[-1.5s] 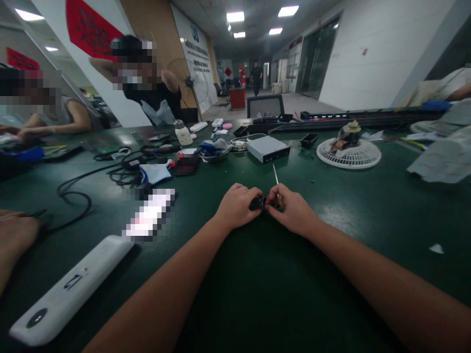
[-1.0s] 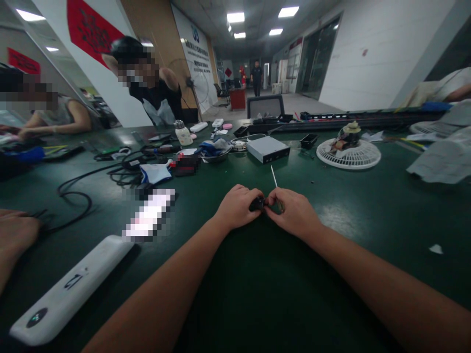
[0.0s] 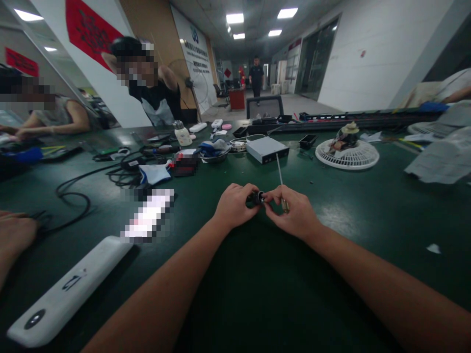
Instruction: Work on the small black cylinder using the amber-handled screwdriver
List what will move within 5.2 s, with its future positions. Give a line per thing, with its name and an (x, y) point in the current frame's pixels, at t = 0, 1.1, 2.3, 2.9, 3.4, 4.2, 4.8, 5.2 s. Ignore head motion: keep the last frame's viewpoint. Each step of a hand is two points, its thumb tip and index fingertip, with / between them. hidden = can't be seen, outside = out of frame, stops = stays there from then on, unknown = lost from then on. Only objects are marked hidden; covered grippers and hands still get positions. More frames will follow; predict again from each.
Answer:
amber-handled screwdriver: (283, 187) (289, 180) (278, 194) stops
left hand: (259, 205)/(258, 195) (264, 208)/(261, 199) (260, 211)/(264, 203) (252, 198)/(251, 191) stops
right hand: (269, 206)/(278, 207) (268, 204)/(284, 198) (264, 207)/(268, 204) (278, 189)/(269, 189) (274, 192)/(266, 197) (275, 192)/(267, 199) (276, 188)/(268, 195) (276, 188)/(268, 195)

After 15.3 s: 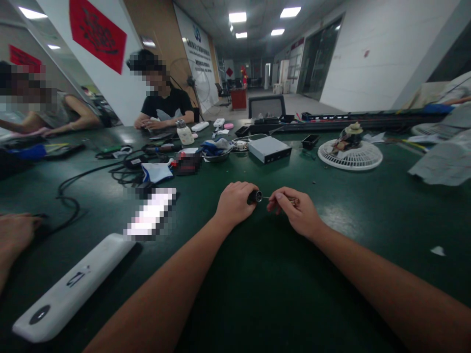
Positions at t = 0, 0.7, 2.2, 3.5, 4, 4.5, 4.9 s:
small black cylinder: (254, 197) (254, 196) (253, 195) (255, 195) (252, 194) (258, 199) (262, 205)
amber-handled screwdriver: (283, 200) (283, 197) (283, 198) (284, 203) (277, 198) (283, 187) (286, 188)
small dark end cap: hidden hidden hidden (264, 207) (264, 212) (269, 199) (270, 204)
left hand: (254, 200)/(258, 193) (255, 199)/(258, 193) (253, 198)/(257, 192) (252, 194)/(260, 190) (252, 197)/(255, 188) (261, 203)/(263, 193) (266, 208)/(270, 200)
right hand: (275, 193)/(270, 201) (275, 192)/(270, 199) (276, 192)/(271, 200) (272, 198)/(274, 212) (266, 209)/(268, 206) (274, 202)/(277, 199) (272, 201)/(279, 197)

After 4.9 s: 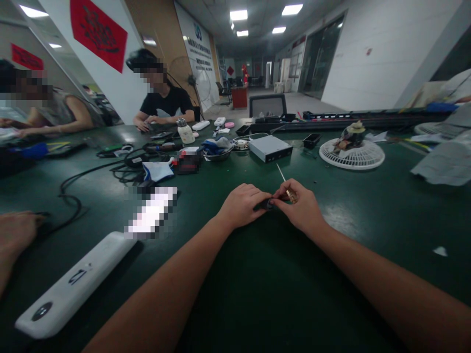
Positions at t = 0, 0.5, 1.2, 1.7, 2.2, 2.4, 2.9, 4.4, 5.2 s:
small black cylinder: (263, 204) (261, 204) (262, 203) (264, 204) (261, 204) (261, 204) (261, 203) (251, 197) (253, 198)
amber-handled screwdriver: (286, 187) (282, 188) (282, 192) (283, 191) (281, 188) (281, 189) (282, 187) (280, 205) (281, 203)
left hand: (266, 207)/(270, 199) (266, 207)/(268, 198) (263, 206)/(267, 198) (263, 207)/(266, 200) (264, 210)/(266, 200) (263, 209)/(266, 201) (261, 210)/(266, 200) (252, 196)/(253, 193) (253, 198)/(254, 194)
right hand: (273, 200)/(279, 196) (271, 201)/(274, 196) (269, 204)/(276, 199) (271, 207)/(278, 198) (271, 203)/(276, 199) (271, 204)/(276, 200) (272, 204)/(278, 198) (272, 204)/(264, 206) (273, 201)/(267, 206)

